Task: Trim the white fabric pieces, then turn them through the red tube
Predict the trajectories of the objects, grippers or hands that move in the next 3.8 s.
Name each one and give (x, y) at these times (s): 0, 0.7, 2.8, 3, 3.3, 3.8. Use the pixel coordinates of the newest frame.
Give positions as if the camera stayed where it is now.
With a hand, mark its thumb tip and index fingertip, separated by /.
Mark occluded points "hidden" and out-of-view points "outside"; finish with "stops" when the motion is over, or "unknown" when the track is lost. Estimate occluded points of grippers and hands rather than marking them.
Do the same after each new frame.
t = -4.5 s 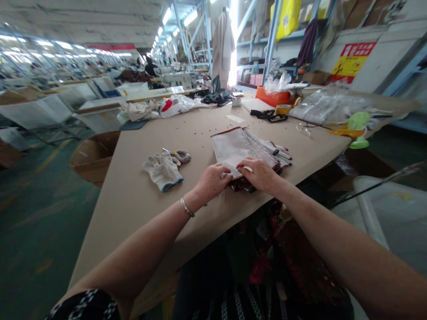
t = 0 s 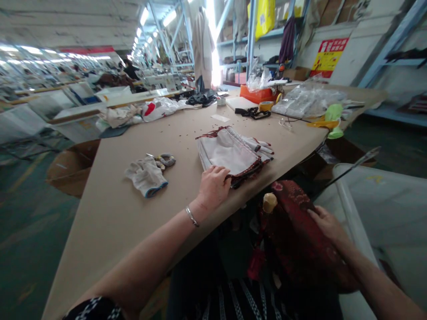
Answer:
red floral pouch with white lining: (304, 227) (295, 211) (295, 211) (295, 211) (295, 211) hidden
red floral pouch with white lining: (227, 155) (228, 160) (259, 204) (252, 214) (277, 185) hidden
left hand: (229, 177)/(231, 175) (219, 184)/(223, 185) (246, 208)/(246, 211) (237, 222)/(237, 226) (253, 203)/(258, 204) (220, 181)/(223, 178)
right hand: (304, 214)/(305, 213) (257, 165)/(248, 158) (269, 212)/(266, 216) unknown

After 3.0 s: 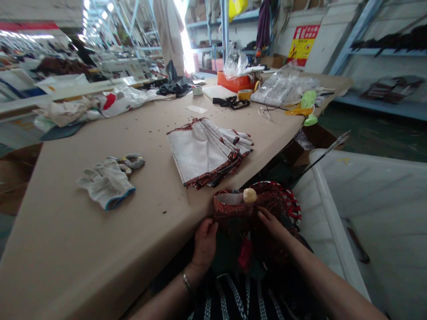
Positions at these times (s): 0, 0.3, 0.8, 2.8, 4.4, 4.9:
red floral pouch with white lining: (235, 210) (256, 179) hidden (274, 244) stops
red floral pouch with white lining: (199, 155) (199, 155) (199, 155) (249, 207) (241, 200) (253, 169)
left hand: (219, 221)/(219, 225) (229, 204)/(235, 204) (195, 181)/(199, 177) (243, 193)/(242, 202) (240, 210)/(235, 199) (217, 170)/(221, 164)

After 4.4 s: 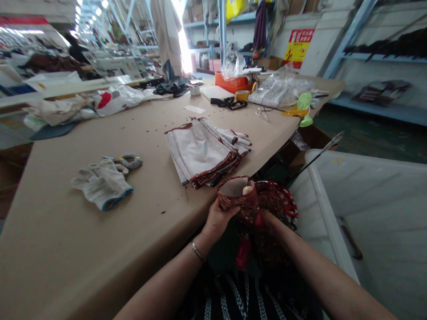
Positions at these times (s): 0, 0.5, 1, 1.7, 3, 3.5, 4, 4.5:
red floral pouch with white lining: (240, 199) (253, 168) (272, 224) (272, 241) stops
red floral pouch with white lining: (197, 153) (197, 153) (197, 153) (188, 148) (252, 197) (255, 203) (234, 210) (305, 149)
left hand: (240, 209)/(234, 198) (218, 169)/(222, 163) (197, 178)/(201, 177) (188, 169)/(191, 171) (243, 186)/(241, 194) (240, 204)/(241, 194) (223, 217)/(225, 215) (191, 187)/(193, 181)
right hand: (248, 206)/(247, 213) (265, 161)/(256, 153) (277, 208)/(278, 205) (218, 149)/(214, 148) unknown

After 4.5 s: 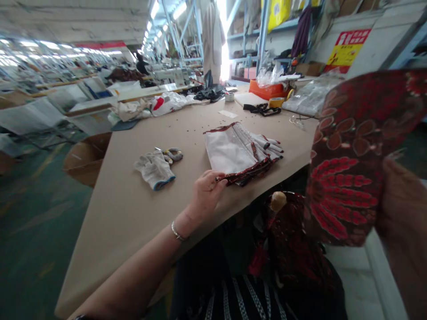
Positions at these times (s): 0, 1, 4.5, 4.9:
red floral pouch with white lining: (354, 160) (300, 245) hidden hidden
red floral pouch with white lining: (231, 152) (237, 159) (304, 237) (313, 211)
left hand: (226, 181)/(228, 176) (221, 186)/(223, 185) (256, 144)/(253, 143) (250, 144)/(253, 145)
right hand: (367, 160)/(345, 155) (265, 170)/(257, 162) (308, 227)/(315, 218) (295, 221)/(294, 211)

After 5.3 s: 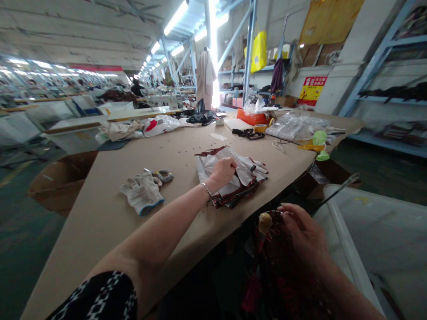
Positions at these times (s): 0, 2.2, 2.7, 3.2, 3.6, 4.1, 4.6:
red floral pouch with white lining: (219, 166) (275, 235) (261, 235) (252, 233) (277, 175) (294, 262) (291, 271)
left hand: (231, 170)/(237, 169) (255, 231)/(255, 231) (269, 261)/(254, 225) (246, 237)/(248, 231) (247, 172)/(249, 171) (228, 197)/(228, 199) (221, 192)/(224, 192)

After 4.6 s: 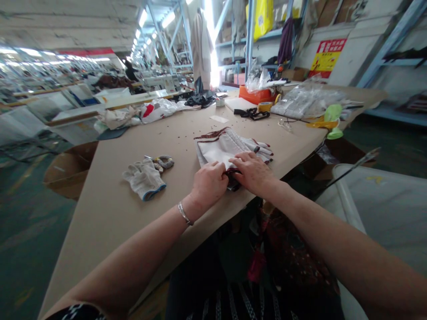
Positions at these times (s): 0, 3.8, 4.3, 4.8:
red floral pouch with white lining: (222, 153) (287, 185) (294, 237) (279, 250)
left hand: (221, 175)/(224, 175) (252, 207)/(247, 200) (210, 186)/(214, 178) (211, 183)/(213, 184)
right hand: (235, 172)/(230, 163) (298, 194)/(290, 193) (297, 218)/(294, 216) (252, 184)/(244, 182)

